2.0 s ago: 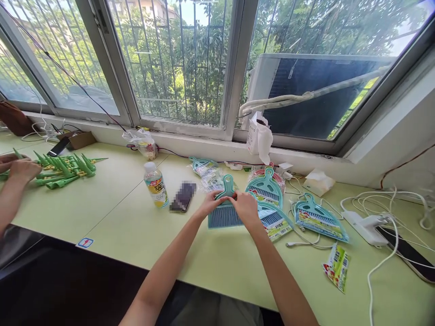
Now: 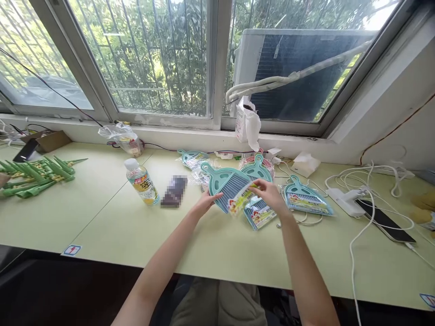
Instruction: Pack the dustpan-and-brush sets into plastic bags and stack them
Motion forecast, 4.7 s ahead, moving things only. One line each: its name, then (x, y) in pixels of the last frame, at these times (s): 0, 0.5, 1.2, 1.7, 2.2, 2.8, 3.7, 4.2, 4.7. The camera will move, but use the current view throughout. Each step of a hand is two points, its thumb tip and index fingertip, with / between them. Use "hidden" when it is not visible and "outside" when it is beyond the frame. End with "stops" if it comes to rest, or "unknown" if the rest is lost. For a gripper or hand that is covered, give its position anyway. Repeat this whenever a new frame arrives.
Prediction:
teal dustpan: (227, 187) (225, 185) (230, 182) (236, 186) (236, 192) (231, 187) (226, 182) (228, 180) (233, 178)
teal brush with blue bristles: (228, 187) (224, 184) (230, 182) (236, 185) (236, 192) (230, 187) (225, 180) (228, 179) (232, 176)
colorful paper label: (241, 199) (234, 195) (240, 186) (245, 188) (246, 192) (240, 188) (236, 188) (237, 186) (240, 186)
clear plastic bag: (200, 175) (200, 175) (200, 175) (206, 177) (206, 178) (205, 174) (216, 162) (218, 167) (229, 168)
left hand: (223, 194)/(222, 185) (226, 199)/(223, 186) (210, 184)/(215, 181) (214, 193)/(209, 188) (205, 193)/(205, 193) (205, 184)/(205, 184) (208, 179)/(210, 174) (210, 180)/(220, 182) (228, 191)/(212, 176)
right hand: (250, 188)/(251, 189) (242, 182)/(248, 177) (241, 188)/(242, 184) (244, 189)/(247, 186) (246, 193)/(248, 188) (240, 191)/(242, 186) (235, 189)/(236, 186) (237, 188)/(238, 185) (240, 188)/(243, 183)

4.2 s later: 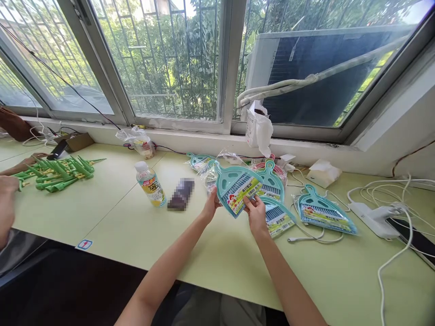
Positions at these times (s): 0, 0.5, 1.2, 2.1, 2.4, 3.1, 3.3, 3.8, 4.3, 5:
teal dustpan: (236, 187) (240, 185) (247, 183) (243, 188) (240, 185) (238, 185) (234, 184) (232, 188) (236, 192) (237, 191)
teal brush with blue bristles: (235, 186) (240, 183) (246, 181) (243, 187) (239, 183) (238, 184) (233, 183) (231, 186) (236, 192) (236, 189)
colorful paper label: (244, 195) (248, 195) (252, 194) (249, 201) (245, 196) (244, 196) (240, 195) (234, 197) (238, 206) (236, 203)
clear plastic bag: (224, 174) (236, 176) (246, 179) (243, 185) (240, 183) (238, 186) (234, 185) (232, 189) (236, 193) (237, 192)
left hand: (217, 186)/(228, 188) (235, 199)/(219, 182) (235, 198)/(234, 189) (240, 207)/(235, 196) (236, 202)/(232, 192) (233, 200)/(235, 195) (230, 199)/(230, 195) (226, 200)/(225, 198) (231, 205)/(233, 205) (227, 201)/(226, 193)
right hand: (245, 196)/(246, 193) (248, 196)/(251, 191) (250, 197)/(255, 191) (260, 193)/(254, 194) (254, 191)/(249, 190) (245, 197)/(249, 191) (247, 195)/(245, 196) (256, 197)/(255, 197) (255, 198)/(263, 185) (255, 199)/(262, 186)

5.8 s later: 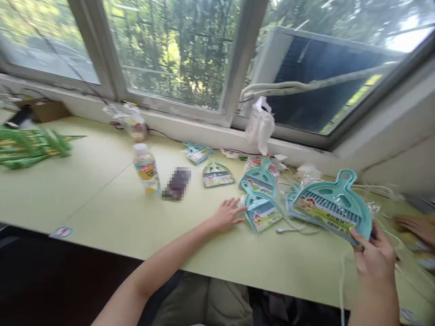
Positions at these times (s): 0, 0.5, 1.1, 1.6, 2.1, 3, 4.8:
teal dustpan: (334, 206) (326, 221) (311, 204) (317, 207) stops
teal brush with blue bristles: (334, 205) (326, 219) (311, 202) (317, 205) stops
colorful paper label: (326, 217) (325, 231) (310, 214) (322, 218) stops
clear plastic bag: (334, 207) (326, 222) (311, 205) (317, 208) stops
teal dustpan: (260, 209) (260, 209) (260, 209) (248, 209) (228, 185) (234, 182) (264, 181)
teal brush with blue bristles: (260, 207) (260, 207) (260, 207) (245, 206) (224, 182) (229, 180) (261, 178)
colorful paper label: (266, 218) (266, 218) (266, 218) (246, 220) (227, 196) (236, 191) (275, 187)
clear plastic bag: (261, 211) (261, 211) (261, 211) (245, 210) (225, 185) (225, 179) (214, 177)
left hand: (247, 222)/(249, 207) (239, 207)/(238, 206) (240, 206)/(231, 192) (233, 200)/(223, 183) unknown
right hand: (348, 229)/(367, 219) (345, 242)/(355, 228) (326, 217)/(334, 210) (260, 210)/(261, 210) (240, 186)/(242, 181) (240, 194)/(240, 191) (270, 189)/(274, 185)

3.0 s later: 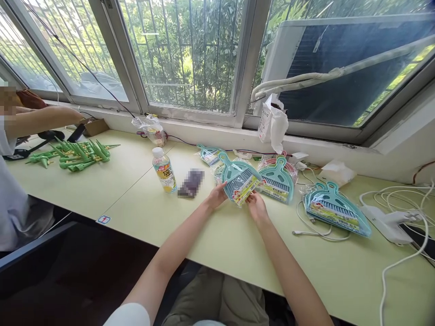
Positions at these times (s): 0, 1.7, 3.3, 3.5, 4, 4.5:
teal dustpan: (239, 179) (270, 178) (236, 183) (234, 207) (236, 210) (251, 208)
teal brush with blue bristles: (239, 178) (272, 177) (282, 199) (288, 218) (280, 226) (256, 215)
colorful paper label: (245, 189) (286, 185) hidden (271, 208) (271, 208) hidden
clear plastic bag: (235, 177) (224, 176) (218, 175) stops
left hand: (227, 181)/(232, 180) (215, 176)/(206, 169) (226, 178)/(232, 181) (234, 188)/(231, 194) (233, 194)/(222, 198) (243, 202)/(234, 211)
right hand: (249, 192)/(250, 189) (280, 187)/(286, 183) (282, 188)/(281, 192) (290, 206)/(296, 208) (277, 214)/(282, 216) (256, 204)/(260, 206)

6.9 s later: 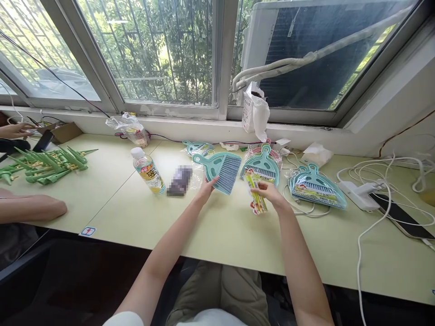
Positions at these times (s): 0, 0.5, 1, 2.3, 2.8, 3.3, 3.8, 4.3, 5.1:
teal dustpan: (221, 170) (235, 178) (231, 176) (238, 182) (238, 176) (233, 178) (231, 175) (234, 171) (235, 172)
teal brush with blue bristles: (222, 170) (234, 177) (230, 175) (237, 181) (238, 176) (232, 177) (230, 173) (233, 170) (234, 170)
colorful paper label: (256, 193) (243, 186) (239, 181) (247, 183) (247, 180) (238, 182) stops
clear plastic bag: (200, 174) (200, 174) (200, 174) (210, 169) (209, 161) (219, 161) (220, 162) (228, 163) (229, 165)
left hand: (220, 176)/(215, 169) (236, 191)/(229, 177) (231, 187)/(227, 174) (209, 185)/(216, 181) (208, 180)/(216, 170) (218, 181)/(226, 174) (213, 170)/(210, 166) (225, 177)/(225, 172) (228, 183)/(231, 176)
right hand: (250, 189)/(250, 185) (246, 179)/(254, 179) (242, 185)/(242, 179) (247, 186)/(249, 181) (247, 183)/(250, 178) (240, 184)/(242, 178) (239, 184)/(242, 177) (241, 183)/(245, 177) (239, 183)/(245, 176)

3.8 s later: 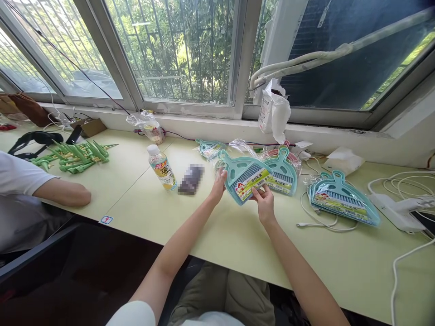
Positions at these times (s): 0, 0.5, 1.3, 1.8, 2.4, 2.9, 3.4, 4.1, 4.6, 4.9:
teal dustpan: (245, 177) (248, 173) (249, 174) (244, 175) (244, 179) (244, 178) (231, 183) (231, 186) stops
teal brush with blue bristles: (244, 175) (247, 172) (248, 172) (243, 174) (243, 177) (243, 176) (230, 181) (230, 184) stops
colorful paper label: (253, 184) (257, 181) (254, 183) (250, 184) (250, 186) (251, 185) (243, 186) (243, 188) stops
clear plastic bag: (235, 163) (244, 166) (245, 169) (240, 170) (240, 172) (239, 172) (227, 179) (227, 182) stops
left hand: (226, 171)/(223, 166) (238, 179)/(238, 173) (241, 186)/(245, 178) (237, 186)/(241, 183) (235, 187)/(240, 186) (239, 192)/(247, 183) (235, 191)/(242, 177) (235, 192)/(242, 176) (234, 192)/(239, 178) (233, 188)/(239, 176)
right hand: (253, 187)/(256, 180) (255, 186)/(259, 180) (253, 186)/(260, 179) (251, 188)/(256, 181) (249, 187)/(254, 181) (249, 187)/(253, 182) (239, 192)/(242, 187) stops

